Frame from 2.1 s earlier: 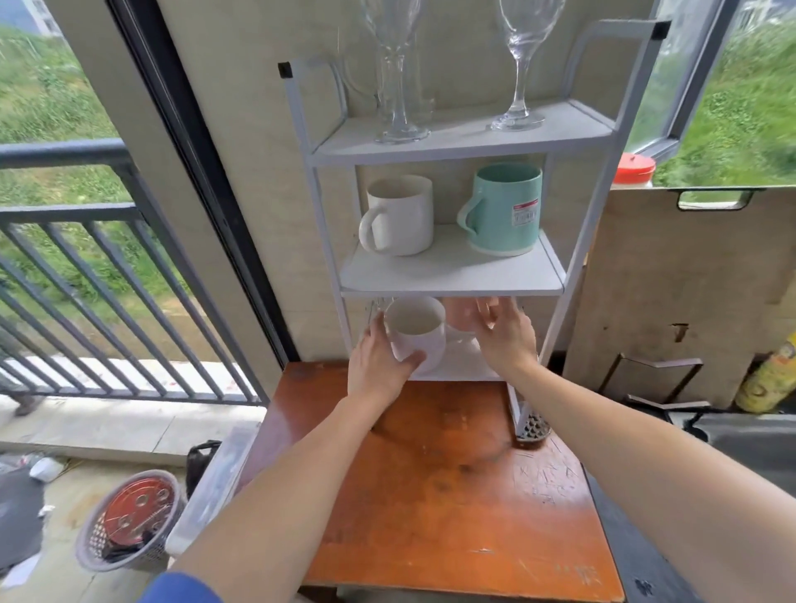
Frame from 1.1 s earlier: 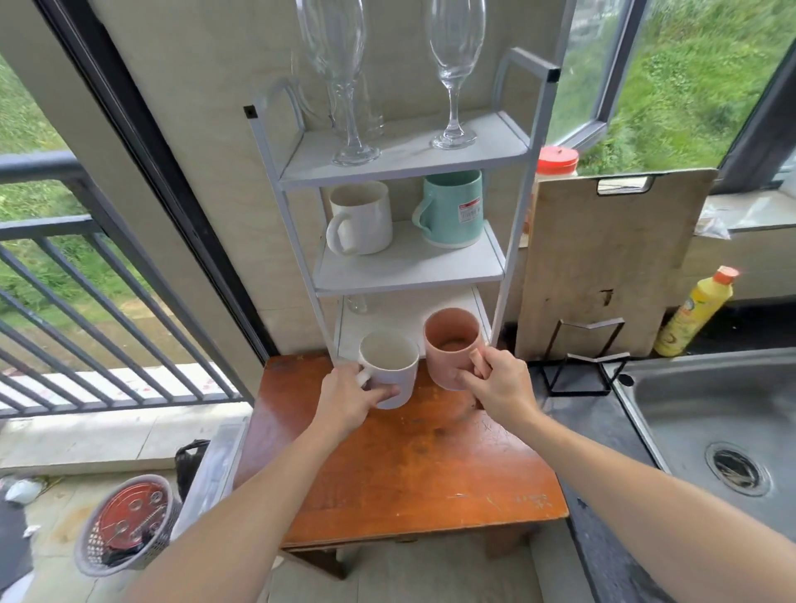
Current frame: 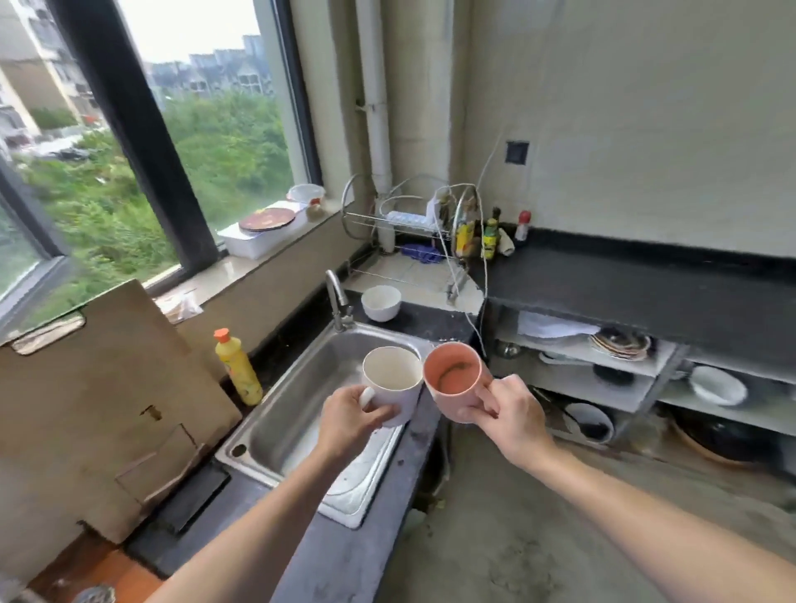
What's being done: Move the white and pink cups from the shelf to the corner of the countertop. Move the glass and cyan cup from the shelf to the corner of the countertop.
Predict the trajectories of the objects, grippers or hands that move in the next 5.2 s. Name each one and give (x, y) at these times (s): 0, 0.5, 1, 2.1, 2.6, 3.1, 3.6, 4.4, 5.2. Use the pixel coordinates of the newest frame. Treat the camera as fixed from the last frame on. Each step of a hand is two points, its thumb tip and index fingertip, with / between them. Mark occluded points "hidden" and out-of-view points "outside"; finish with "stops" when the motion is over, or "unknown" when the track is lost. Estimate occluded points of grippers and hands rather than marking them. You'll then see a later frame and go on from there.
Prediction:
white mug: (392, 384) (631, 334) (756, 294) outside outside outside outside outside hidden
pink mug: (455, 380) (695, 345) outside outside outside outside outside outside hidden
left hand: (401, 409)/(377, 419) (612, 365)/(576, 369) (728, 328)/(698, 329) outside outside outside outside (769, 269)/(754, 267) (678, 385)/(658, 385)
right hand: (462, 415)/(491, 411) (668, 392)/(718, 396) (787, 346)/outside outside outside outside outside outside (665, 351)/(640, 336)

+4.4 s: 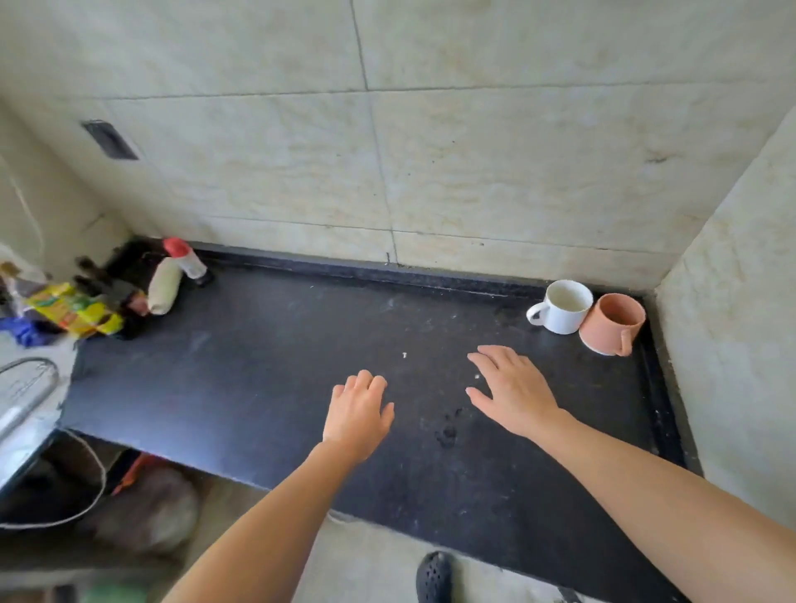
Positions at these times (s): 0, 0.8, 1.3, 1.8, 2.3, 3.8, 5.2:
left hand: (390, 400)/(382, 387) outside unknown
right hand: (470, 387)/(474, 354) outside unknown

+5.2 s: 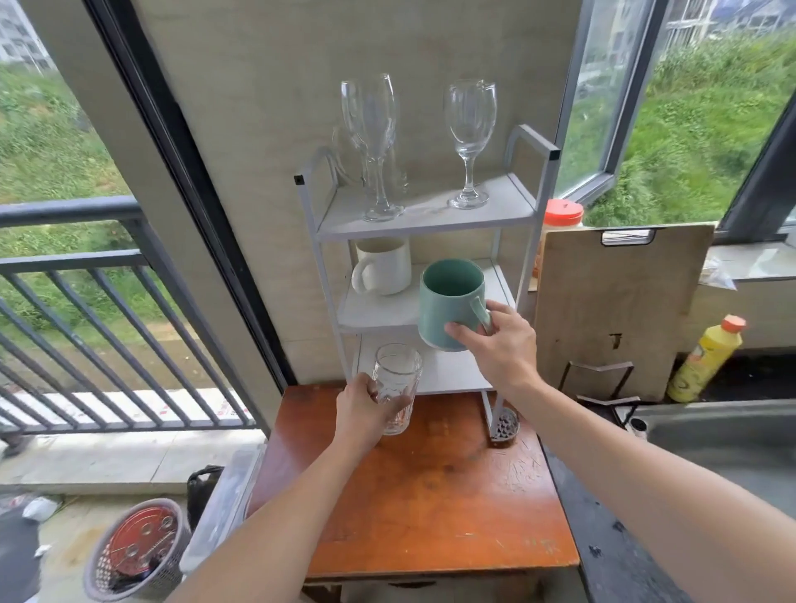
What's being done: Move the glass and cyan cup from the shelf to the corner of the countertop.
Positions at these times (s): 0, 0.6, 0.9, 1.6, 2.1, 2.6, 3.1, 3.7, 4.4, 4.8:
clear glass mug: (396, 388) (638, 484) outside hidden hidden hidden hidden hidden hidden hidden
cyan mug: (451, 303) (747, 469) outside hidden hidden hidden hidden hidden hidden hidden
left hand: (410, 396)/(372, 399) (638, 495)/(595, 478) outside unknown
right hand: (449, 324)/(463, 325) (769, 529)/(789, 526) outside unknown

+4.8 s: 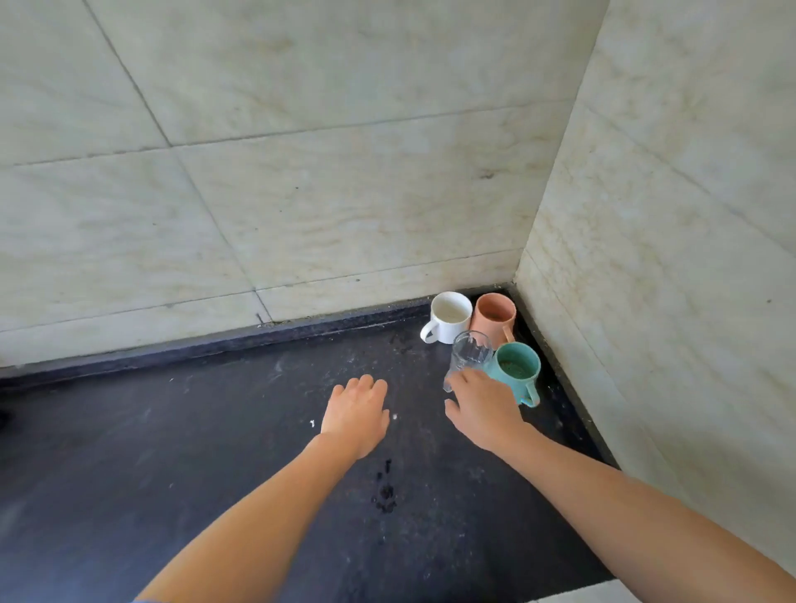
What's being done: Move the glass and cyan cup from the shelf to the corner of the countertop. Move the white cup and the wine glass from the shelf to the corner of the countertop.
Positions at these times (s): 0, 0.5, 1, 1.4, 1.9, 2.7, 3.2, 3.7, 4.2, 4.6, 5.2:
left hand: (385, 402)/(381, 388) outside unknown
right hand: (446, 394)/(450, 377) (211, 557)/(195, 519) unknown

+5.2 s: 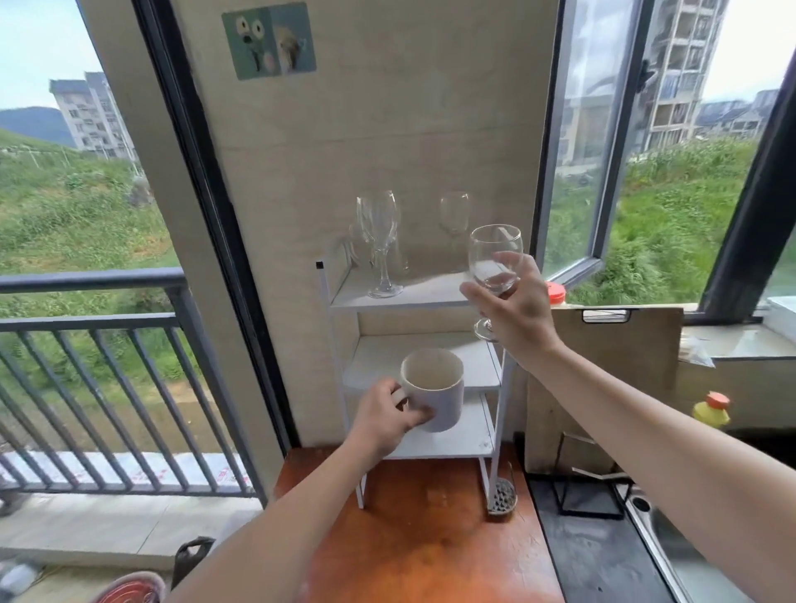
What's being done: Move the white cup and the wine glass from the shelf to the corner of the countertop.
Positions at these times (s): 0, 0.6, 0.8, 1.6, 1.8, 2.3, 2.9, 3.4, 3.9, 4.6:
white mug: (433, 388) outside outside hidden hidden hidden hidden hidden hidden hidden
clear wine glass: (494, 271) outside outside hidden hidden hidden hidden hidden hidden hidden
left hand: (435, 416)/(414, 406) outside outside unknown
right hand: (463, 285)/(490, 259) outside outside unknown

